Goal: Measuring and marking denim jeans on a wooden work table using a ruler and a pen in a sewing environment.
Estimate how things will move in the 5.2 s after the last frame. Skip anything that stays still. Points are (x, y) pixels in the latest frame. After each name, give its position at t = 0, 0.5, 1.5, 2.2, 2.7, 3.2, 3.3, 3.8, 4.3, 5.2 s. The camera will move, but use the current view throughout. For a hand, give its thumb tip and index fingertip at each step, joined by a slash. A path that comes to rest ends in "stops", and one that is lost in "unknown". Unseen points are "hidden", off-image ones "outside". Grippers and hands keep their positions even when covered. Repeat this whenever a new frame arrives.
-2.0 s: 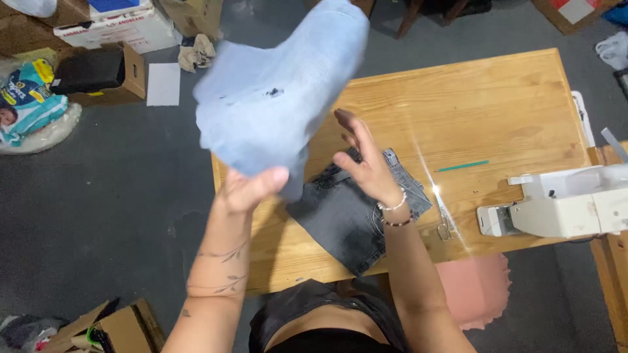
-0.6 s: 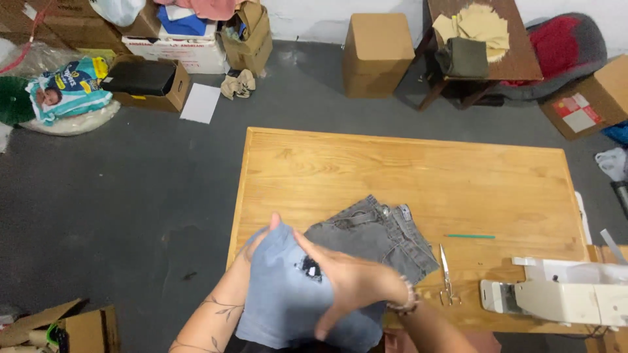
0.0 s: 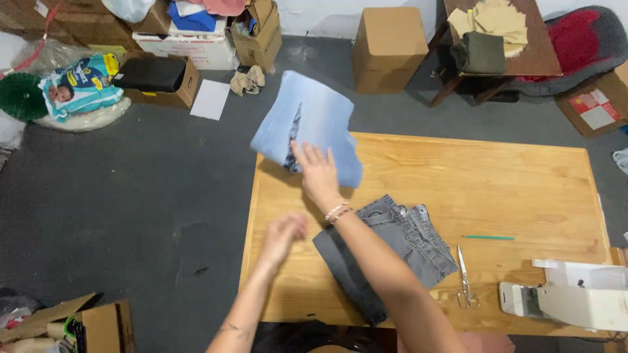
folded light blue ripped jeans: (308, 127) (293, 154) stops
gray denim jeans: (392, 250) (392, 250) (451, 285) (394, 221) (400, 219) (403, 223) (404, 223) (407, 228) (407, 222) (406, 222)
left hand: (301, 223)/(307, 223) (330, 274)/(331, 271) (380, 303)/(373, 282) (359, 201)/(346, 181) (355, 276)/(346, 271) (363, 290)/(353, 282) (361, 292)/(352, 284) (375, 282)/(357, 272) (369, 286)/(360, 280) (358, 294)/(345, 282)
right hand: (309, 169)/(291, 143) (323, 213)/(320, 202) (467, 273)/(468, 256) (431, 184)/(447, 168) (410, 291)/(418, 283) (420, 310)/(424, 310) (423, 308)/(433, 302) (410, 283)/(414, 289) (422, 289)/(428, 275) (432, 295)/(441, 281)

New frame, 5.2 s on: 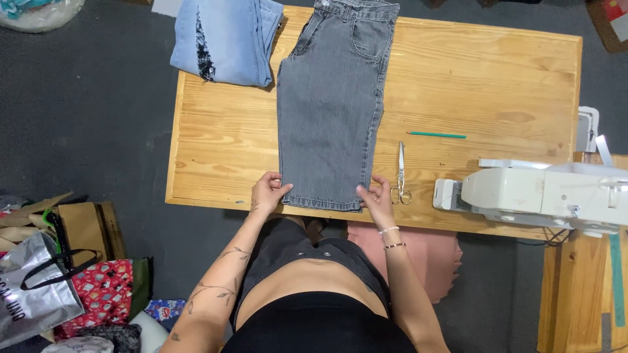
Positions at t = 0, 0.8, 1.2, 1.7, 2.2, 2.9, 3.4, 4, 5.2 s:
gray denim jeans: (330, 106) (330, 105) (330, 105) (328, 107) (325, 109) (286, 123) (284, 126) (285, 115) (323, 108)
left hand: (290, 187)/(279, 177) (286, 193)/(282, 180) (292, 195)/(280, 185) (282, 193)/(283, 189) (299, 199)/(293, 202) (189, 157)/(192, 166) (184, 158)/(183, 167) (184, 157)/(182, 165) (239, 150)/(231, 152)
right hand: (359, 188)/(375, 178) (359, 209)/(353, 202) (359, 206)/(360, 196) (350, 210)/(357, 196) (372, 92)/(381, 89) (355, 143)/(367, 142) (385, 125)/(394, 116) (379, 88)/(396, 68) (405, 86)/(431, 90)

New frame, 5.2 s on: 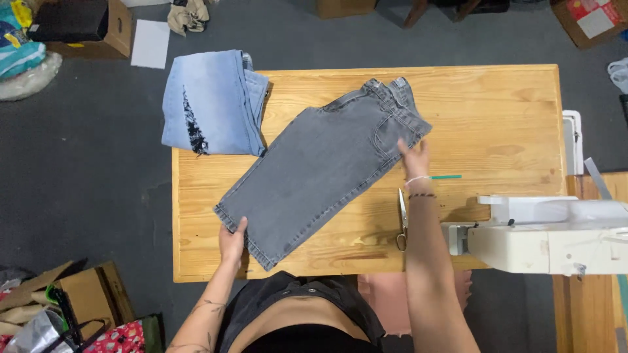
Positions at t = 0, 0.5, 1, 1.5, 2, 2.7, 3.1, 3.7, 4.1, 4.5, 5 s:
gray denim jeans: (322, 169) (344, 150) (349, 144) (346, 149) (345, 147) (342, 152) stops
left hand: (244, 219)/(235, 219) (270, 210)/(259, 207) (263, 209)/(247, 208) (260, 199)/(253, 192) (261, 204)/(254, 194) (274, 228)/(278, 209) (276, 265)/(288, 236) (265, 257)/(267, 237) (275, 247)/(282, 244) (292, 268)/(298, 235) (329, 289)/(329, 289)
right hand: (399, 136)/(424, 134) (391, 148)/(415, 139) (320, 250)/(316, 230) (309, 250)/(308, 247) (297, 253)/(298, 241) (295, 257)/(295, 240) (291, 263)/(291, 241) (277, 274)/(271, 228) (284, 253)/(280, 235) (302, 252)/(309, 232) (350, 280)/(347, 276)

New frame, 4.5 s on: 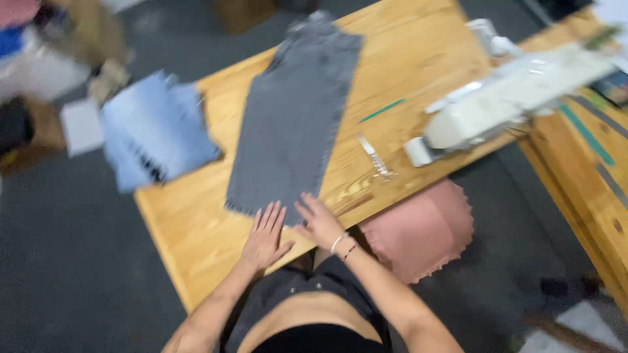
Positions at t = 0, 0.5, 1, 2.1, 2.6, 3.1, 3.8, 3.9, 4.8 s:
teal plastic ruler: (587, 133) (587, 133) (587, 133) (577, 115) (600, 165) (338, 196) (278, 227) (277, 225) (353, 231)
left hand: (293, 242)/(285, 209) (333, 241)/(333, 240) (416, 257)/(418, 253) (475, 261)/(473, 258) (480, 257)/(476, 257) (340, 215)/(340, 208) (275, 232)/(275, 228) (274, 234)/(274, 229) (336, 248)/(336, 251)
right hand: (296, 225)/(295, 204) (349, 226)/(345, 225) (527, 218)/(526, 212) (588, 141)/(583, 139) (565, 193)/(560, 195) (340, 225)/(332, 220) (337, 202)/(334, 198) (334, 203)/(332, 199) (350, 239)/(345, 235)

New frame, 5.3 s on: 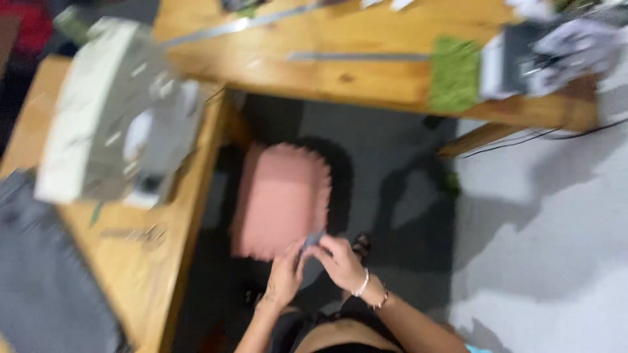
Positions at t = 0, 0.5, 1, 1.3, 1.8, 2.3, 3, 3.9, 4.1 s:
teal plastic ruler: (312, 241) (461, 142) (413, 19) outside (383, 3) (376, 4) (376, 15) (301, 230) (300, 229)
white pen: hidden hidden outside outside outside outside outside (322, 216) hidden
left hand: (308, 248)/(312, 241) (440, 154)/(437, 133) (405, 30)/(407, 25) outside outside outside outside (316, 218)/(322, 231) (303, 220)/(306, 222)
right hand: (310, 242)/(310, 247) (455, 138)/(447, 134) (416, 12)/(407, 16) outside outside/(380, 3) (375, 1)/(371, 2) (379, 17)/(376, 17) (322, 218)/(313, 219) (317, 181)/(308, 184)

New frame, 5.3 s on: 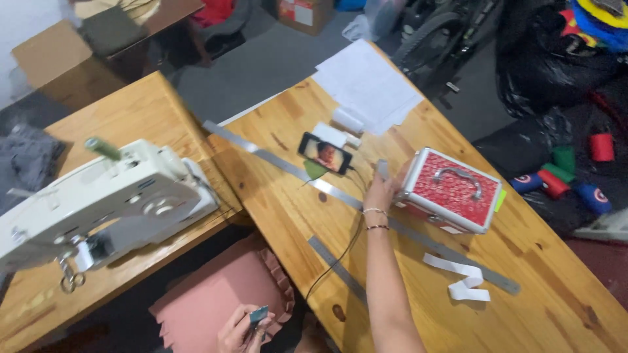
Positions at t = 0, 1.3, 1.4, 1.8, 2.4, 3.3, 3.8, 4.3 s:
folded light blue ripped jeans: outside outside outside outside outside outside outside (93, 159)
teal plastic ruler: (257, 317) outside outside outside outside outside outside outside
small clear plastic case: (383, 172) outside outside outside (4, 300) stops
left hand: (268, 317)/(270, 317) outside outside outside outside outside unknown
right hand: (378, 177)/(378, 178) outside outside outside outside outside outside (63, 201)/(86, 188)

